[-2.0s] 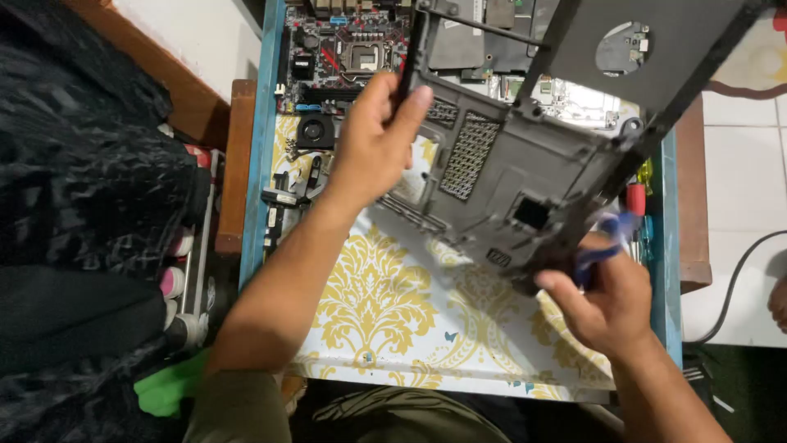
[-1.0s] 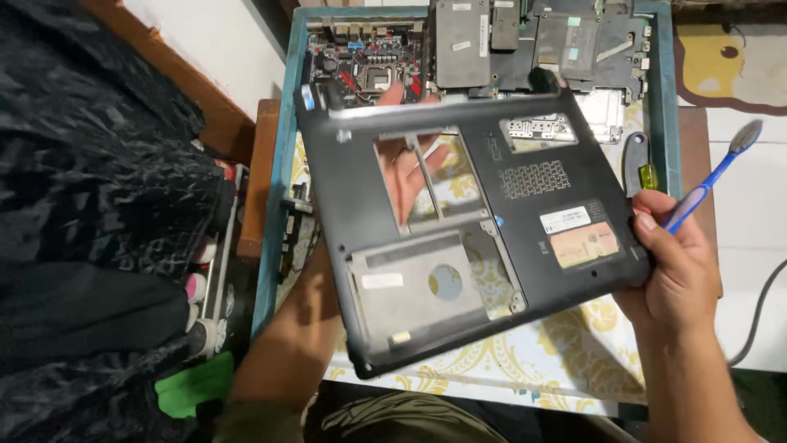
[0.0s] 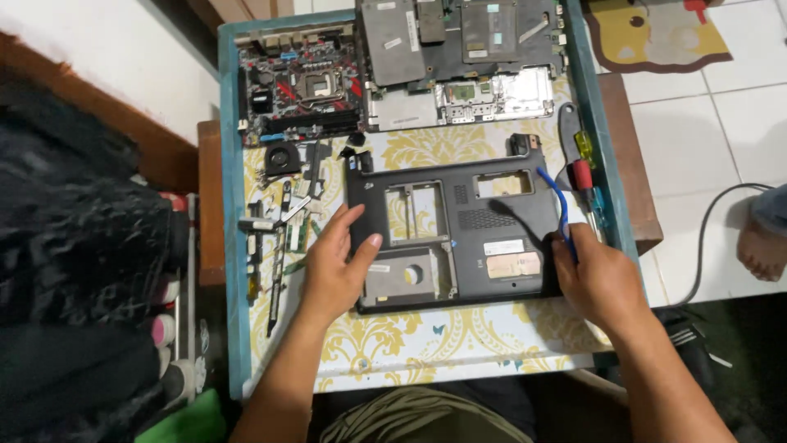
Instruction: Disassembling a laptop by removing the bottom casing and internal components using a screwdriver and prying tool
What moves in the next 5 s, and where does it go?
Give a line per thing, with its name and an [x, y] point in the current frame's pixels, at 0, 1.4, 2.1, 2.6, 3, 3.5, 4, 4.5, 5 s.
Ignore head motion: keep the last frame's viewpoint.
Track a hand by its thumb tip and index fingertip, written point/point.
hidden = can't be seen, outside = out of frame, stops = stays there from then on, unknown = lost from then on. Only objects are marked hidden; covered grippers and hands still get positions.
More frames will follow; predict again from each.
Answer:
blue toothbrush: [564, 221] [587, 236] [587, 201] [577, 221] [564, 212] stops
large black cover panel with grey underside: [392, 41] [392, 41] [392, 41] [392, 41] [397, 35] [399, 26] [399, 59] [470, 268] [455, 256]
small grey cover plate: [430, 21] [430, 21] [430, 21] [430, 21] [430, 21] [438, 13] [407, 21] [407, 21] hidden
left hand: [374, 239]/[362, 209] [414, 257]/[385, 218] [402, 76]/[386, 51] [403, 96]/[406, 32] [397, 92]/[404, 42] [380, 50]/[381, 41] [366, 99]/[363, 81] [399, 282]/[400, 273] [356, 257]/[362, 249]
right hand: [557, 248]/[573, 246] [579, 247]/[598, 256] [576, 229]/[590, 214] [574, 189]/[591, 167] [585, 181]/[595, 164] [575, 189]/[594, 166] [573, 191]/[602, 163] [529, 260]/[520, 234] [503, 261]/[513, 265]

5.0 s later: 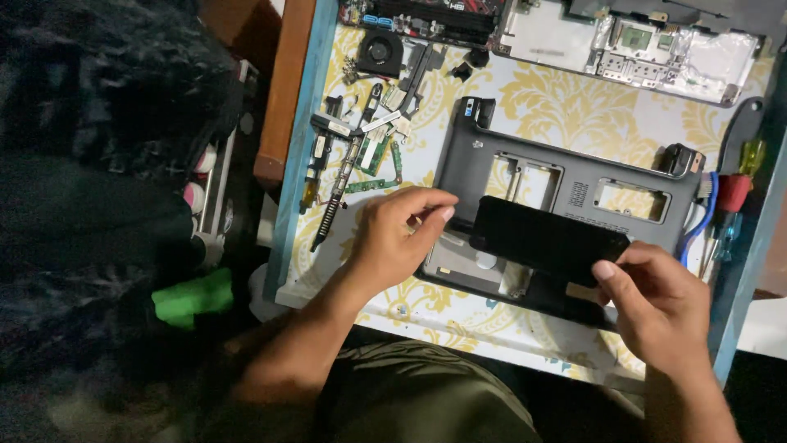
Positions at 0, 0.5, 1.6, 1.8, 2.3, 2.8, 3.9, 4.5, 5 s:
large black cover panel with grey underside: [547, 241] [534, 247] [490, 259] [553, 229] [554, 264] [603, 222] [490, 259] [487, 256] [484, 256]
left hand: [448, 210]/[455, 202] [456, 207]/[465, 188] [439, 287]/[445, 197] [437, 285]/[434, 190] [495, 265]/[505, 206] [532, 200]/[560, 174] [429, 282]/[443, 209] [426, 275]/[443, 214] [427, 277]/[443, 217]
right hand: [602, 266]/[611, 274] [592, 262]/[595, 272] [541, 273]/[543, 261] [609, 263]/[617, 245] [620, 275]/[621, 253] [700, 261]/[689, 242] [546, 279]/[545, 268] [536, 286]/[554, 263] [524, 286]/[549, 260]

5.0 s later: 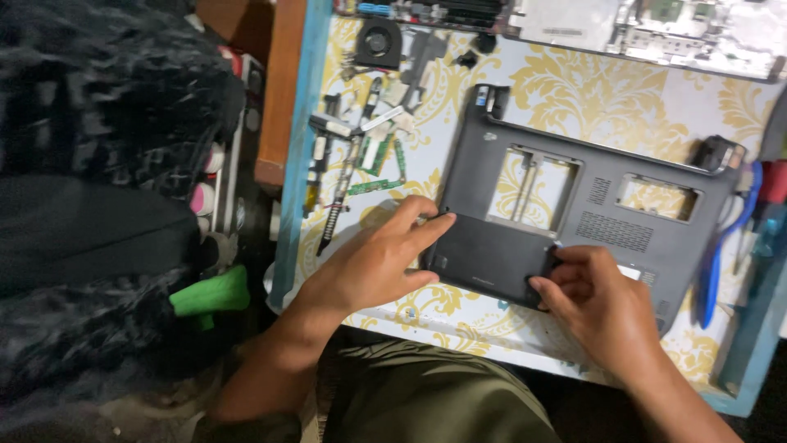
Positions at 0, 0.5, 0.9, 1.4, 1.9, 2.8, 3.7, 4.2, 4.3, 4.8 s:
large black cover panel with grey underside: [492, 258] [505, 261] [495, 238] stops
red-handled screwdriver: [770, 197] [770, 197] [770, 197] [770, 197] [770, 197] outside [633, 213] [599, 246] [597, 237] [584, 234]
left hand: [433, 280]/[448, 219] [507, 292]/[543, 244] [517, 297]/[548, 248] [513, 301]/[551, 253] [510, 292]/[544, 246] [503, 281]/[537, 229] [543, 265]/[558, 212] [538, 268]/[550, 218] [540, 267]/[549, 219] [542, 274]/[566, 236]
right hand: [537, 287]/[563, 258] [533, 280]/[552, 250] [694, 244]/[717, 230] [784, 240]/outside [737, 231]/[764, 236] [785, 243]/outside [596, 221]/[623, 206] [566, 241]/[584, 229] [567, 236]/[581, 215] [570, 236]/[577, 218]

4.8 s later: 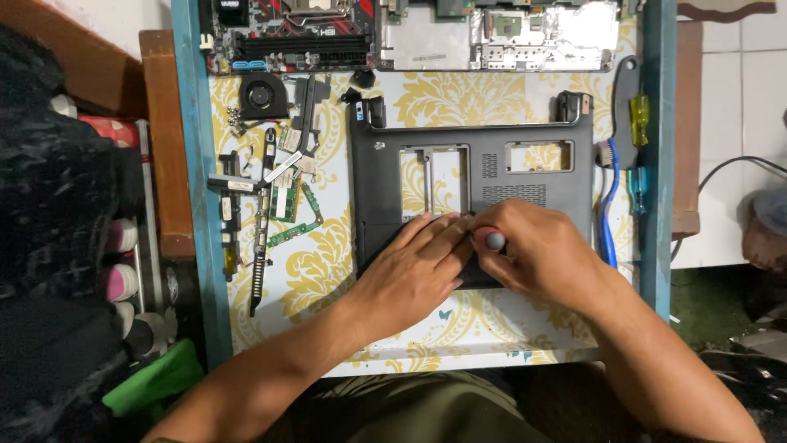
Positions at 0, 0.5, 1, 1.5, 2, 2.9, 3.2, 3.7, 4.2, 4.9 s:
red-handled screwdriver: [487, 239] [492, 234] [496, 228] [506, 228] [497, 233] [493, 227] [492, 226] [506, 222] [491, 239] [512, 268]
right hand: [475, 243]/[475, 226] [474, 246]/[457, 226] [497, 239]/[483, 192] [481, 230]/[489, 195] [498, 244]/[481, 203] [479, 238]/[492, 213] [480, 232]/[496, 215] [491, 227]/[513, 204] [486, 251]/[485, 231] [511, 268]/[506, 259]

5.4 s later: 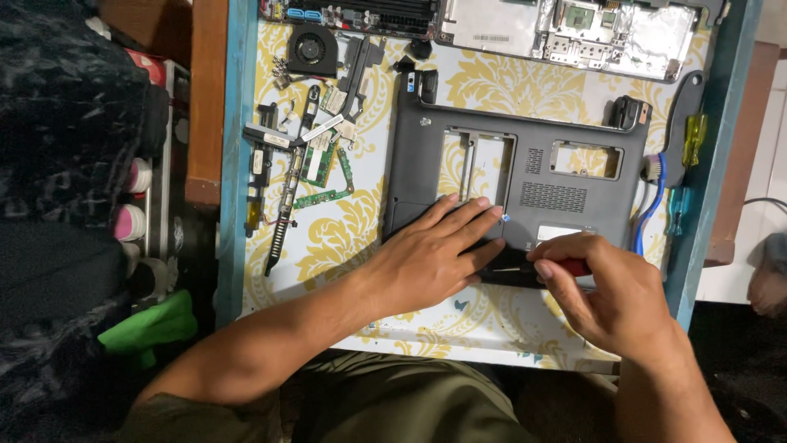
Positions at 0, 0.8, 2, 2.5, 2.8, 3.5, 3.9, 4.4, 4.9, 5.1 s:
red-handled screwdriver: [553, 266] [534, 287] hidden hidden hidden [528, 279] [525, 287] [531, 287] [527, 298] [543, 294]
right hand: [545, 270]/[543, 257] [528, 304]/[516, 273] [527, 299]/[502, 259] [506, 283]/[509, 252] [505, 294]/[511, 262] [525, 284]/[520, 262] [506, 298]/[518, 275] [520, 300]/[533, 264] [504, 297]/[521, 284] [510, 296]/[509, 274]

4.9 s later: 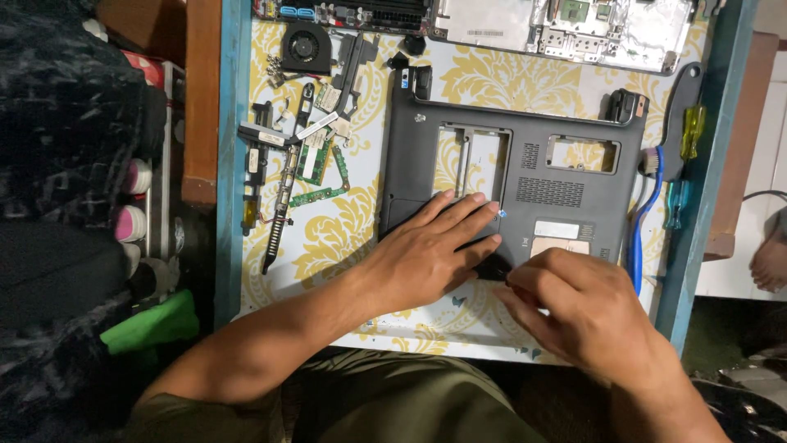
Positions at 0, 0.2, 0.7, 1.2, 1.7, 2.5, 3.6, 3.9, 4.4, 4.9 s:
red-handled screwdriver: [521, 292] [538, 288] [582, 277] [630, 266] [591, 219] [653, 213] [680, 205] [663, 208] [659, 211] hidden
small grey cover plate: hidden hidden hidden hidden outside [662, 148] [637, 148] [650, 123] [623, 137] [614, 135]
left hand: [479, 267]/[497, 240] [477, 271]/[497, 240] [477, 266]/[497, 239] [475, 274]/[500, 240] outside [609, 185]/[733, 91] [617, 175]/[652, 126] [628, 145]/[632, 118] [611, 122]/[641, 96] [577, 141]/[589, 137]
right hand: [499, 291]/[516, 278] [505, 290]/[504, 268] [518, 297]/[507, 279] [631, 258]/[646, 235] [577, 196]/[574, 184] [673, 161]/[664, 145] [677, 153]/[678, 150] [644, 166]/[649, 156] [649, 162]/[655, 152] [641, 155]/[641, 142]

